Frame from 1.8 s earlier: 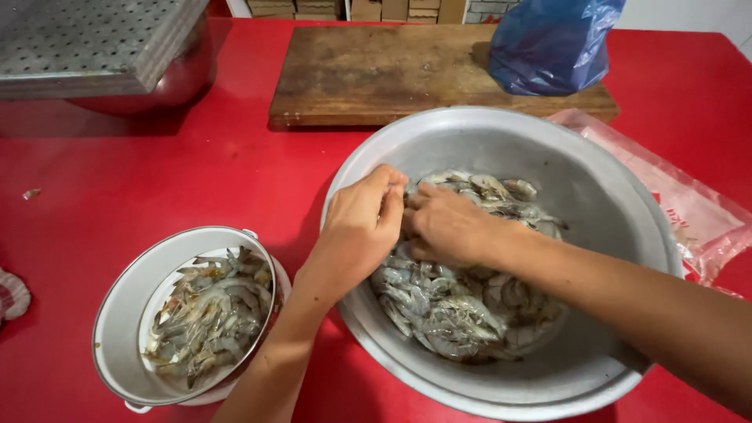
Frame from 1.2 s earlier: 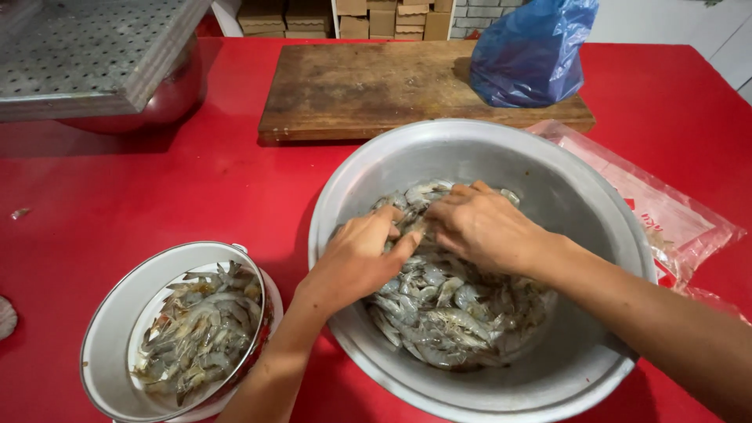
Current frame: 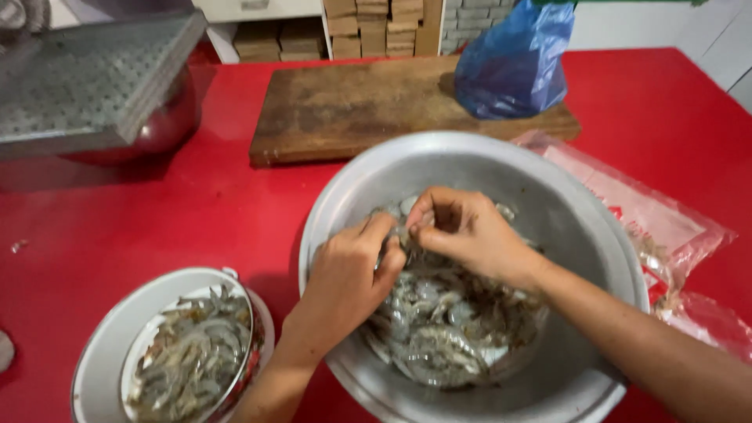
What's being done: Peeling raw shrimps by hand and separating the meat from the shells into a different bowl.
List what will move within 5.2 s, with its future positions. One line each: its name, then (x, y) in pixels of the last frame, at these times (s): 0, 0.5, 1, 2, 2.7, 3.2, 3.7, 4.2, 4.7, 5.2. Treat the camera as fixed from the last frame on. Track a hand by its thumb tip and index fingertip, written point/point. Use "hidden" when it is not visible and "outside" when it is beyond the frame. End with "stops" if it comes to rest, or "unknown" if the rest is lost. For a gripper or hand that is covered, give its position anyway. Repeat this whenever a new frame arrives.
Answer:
raw grey shrimp: (402, 233) (397, 234) (378, 219) (380, 235) (402, 237) (397, 233) (393, 230) stops
left hand: (394, 243)/(391, 240) (389, 236)/(393, 238) (374, 226)/(387, 235) (390, 232)/(391, 242) (390, 246)/(392, 261) (396, 236)/(393, 252) (396, 236)/(392, 259) (387, 229)/(390, 243) (387, 231)/(402, 231) (384, 227)/(402, 228)
right hand: (418, 233)/(410, 227) (414, 236)/(411, 225) (417, 225)/(417, 216) (678, 250)/(665, 239) (561, 228)/(556, 207) (407, 241)/(402, 226) (411, 243)/(411, 230) (397, 236)/(398, 226) (413, 230)/(405, 219) (409, 222)/(401, 209)

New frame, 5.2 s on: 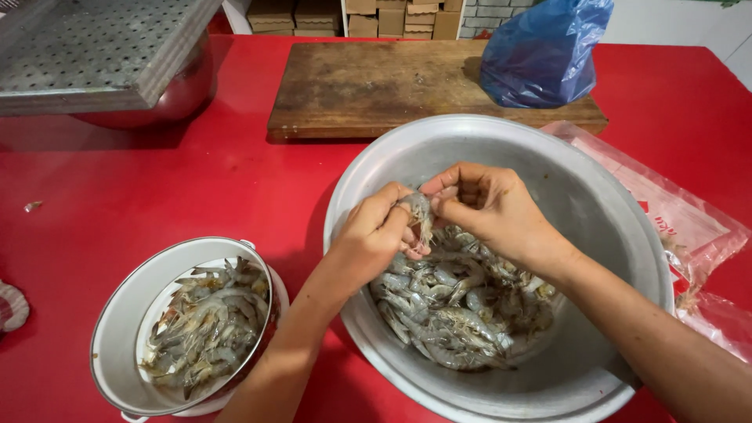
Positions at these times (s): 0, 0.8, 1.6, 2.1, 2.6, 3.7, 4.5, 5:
raw grey shrimp: (418, 211) (418, 208) (426, 199) (425, 203) (426, 216) (432, 213) (420, 210) (432, 217)
left hand: (410, 211)/(427, 213) (420, 208)/(425, 214) (422, 213)/(417, 204) (427, 226)/(422, 215) (419, 229)/(410, 233) (431, 224)/(423, 244) (420, 224)/(422, 253) (444, 243)/(420, 226)
right hand: (432, 207)/(425, 194) (433, 216)/(430, 198) (433, 209)/(437, 189) (439, 210)/(438, 192) (439, 212)/(434, 207) (444, 215)/(433, 204) (427, 221)/(421, 206) (442, 211)/(437, 201)

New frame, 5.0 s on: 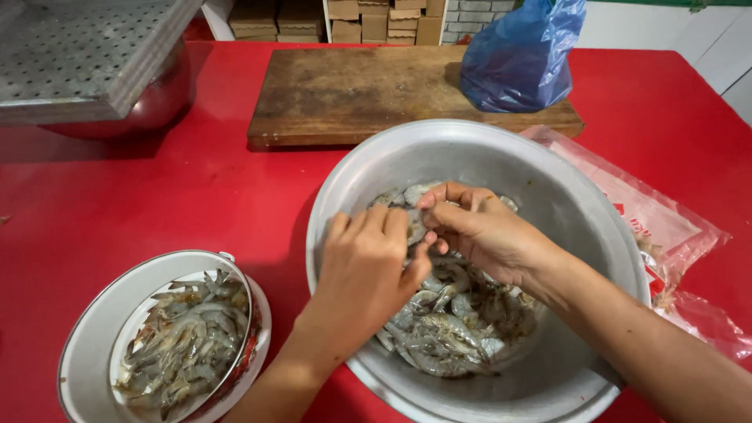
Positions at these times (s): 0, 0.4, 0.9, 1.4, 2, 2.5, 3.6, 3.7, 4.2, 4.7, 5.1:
raw grey shrimp: (415, 224) (407, 224) hidden hidden (432, 243) (409, 207) (404, 216) (402, 219) (215, 241) (162, 297) hidden
left hand: (426, 250)/(403, 234) (406, 235)/(388, 248) (400, 233)/(395, 254) (413, 231)/(403, 263) (408, 251)/(432, 230) (398, 209)/(390, 228) (389, 214)/(389, 239) (385, 211)/(390, 236) (203, 238)/(206, 274) (142, 272)/(124, 290) (386, 299)/(379, 292)
right hand: (425, 217)/(420, 208) (415, 228)/(414, 219) (409, 243)/(413, 241) (416, 235)/(420, 230) (408, 247)/(407, 227) (404, 213)/(402, 210) (434, 218)/(434, 222) (437, 216)/(436, 220) outside/(742, 251) (662, 239)/(658, 241) (657, 256)/(674, 248)

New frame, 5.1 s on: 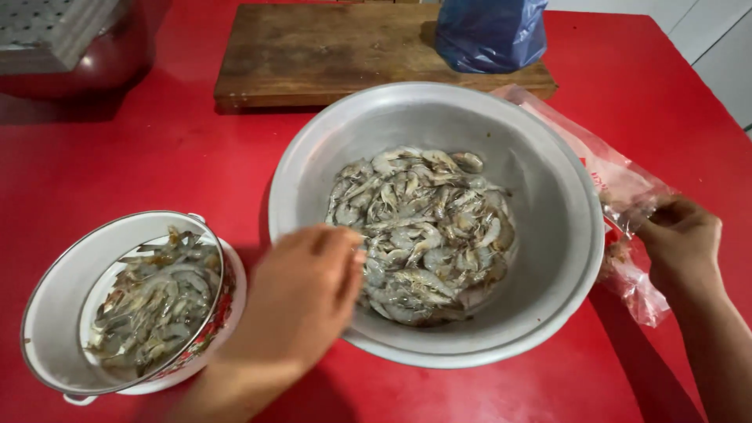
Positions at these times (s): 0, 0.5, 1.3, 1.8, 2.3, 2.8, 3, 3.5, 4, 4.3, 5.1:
raw grey shrimp with a yellowish head: hidden hidden (431, 208) (396, 175) (383, 184) (389, 190) (392, 192) (380, 192) (396, 194) (389, 189) (390, 188)
left hand: (358, 253)/(352, 248) (415, 240)/(444, 226) (421, 218)/(411, 223) (390, 182)/(387, 196) (379, 199)/(374, 209) (382, 199)/(379, 212) (393, 203)/(394, 219) (386, 204)/(387, 209) (379, 201)/(386, 200) (378, 198)/(381, 194) (379, 194)/(385, 193)
right hand: (620, 212)/(635, 204) (705, 188)/(699, 163) (442, 206)/(424, 179) (405, 184)/(412, 176) (386, 199)/(392, 176) (394, 198)/(398, 191) (400, 195)/(402, 185) (387, 193)/(378, 180) (413, 180)/(404, 174) (393, 197)/(393, 189) (405, 186)/(405, 184)

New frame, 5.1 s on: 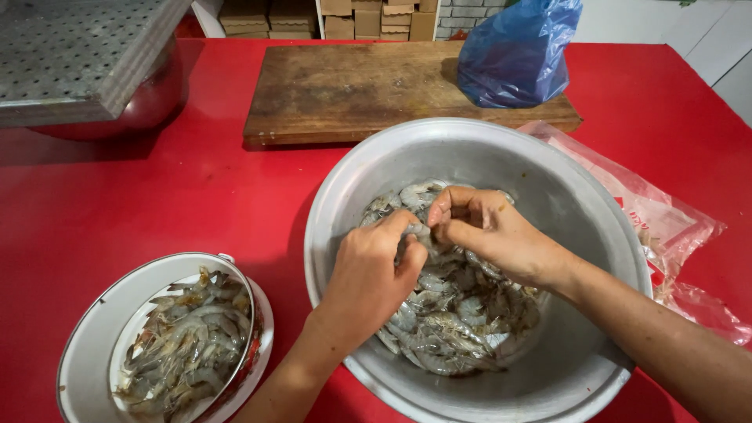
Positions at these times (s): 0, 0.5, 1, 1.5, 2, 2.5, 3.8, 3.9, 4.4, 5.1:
raw grey shrimp with a yellowish head: (418, 233) (421, 237) (409, 224) (406, 231) (403, 227) (409, 232) (407, 240) (408, 242) (410, 235) (418, 232)
left hand: (408, 240)/(414, 239) (415, 244)/(418, 242) (406, 234)/(412, 243) (428, 244)/(416, 246) (422, 239)/(421, 234) (428, 249)/(428, 249) (420, 246)/(420, 249) (422, 245)/(422, 250) (404, 246)/(416, 237) (419, 242)/(405, 259)
right hand: (433, 230)/(434, 228) (433, 245)/(433, 230) (430, 241)/(429, 222) (431, 250)/(431, 227) (431, 241)/(434, 223) (420, 238)/(421, 222) (575, 173)/(572, 171) (662, 179)/(655, 183) (689, 248)/(678, 238) (671, 260)/(661, 242)

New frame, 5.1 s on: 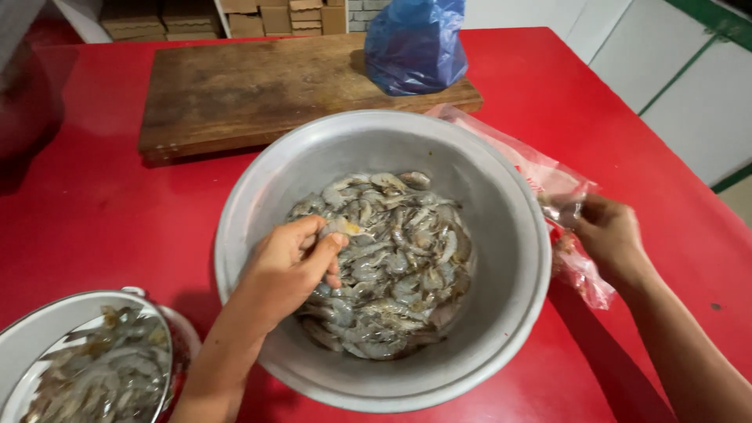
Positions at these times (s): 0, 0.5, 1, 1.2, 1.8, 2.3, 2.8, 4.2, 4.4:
raw grey shrimp with a yellowish head: (338, 228) (347, 235) (338, 237) (334, 238) (323, 240) (336, 229) (338, 231) (331, 229) (340, 234)
left hand: (341, 238)/(330, 258) (339, 242)/(332, 265) (327, 242)/(330, 264) (326, 243)/(329, 265) (330, 244)/(336, 268) (331, 235)/(340, 260) (331, 233)/(342, 243) (337, 235)/(339, 241) (344, 244)/(342, 247)
right hand: (569, 216)/(559, 202) (478, 211)/(471, 194) (337, 235)/(341, 228) (334, 238)/(342, 230) (339, 232)/(344, 232) (336, 218)/(332, 216) (340, 213)/(336, 213) (343, 224)/(320, 208) (346, 220)/(339, 217)

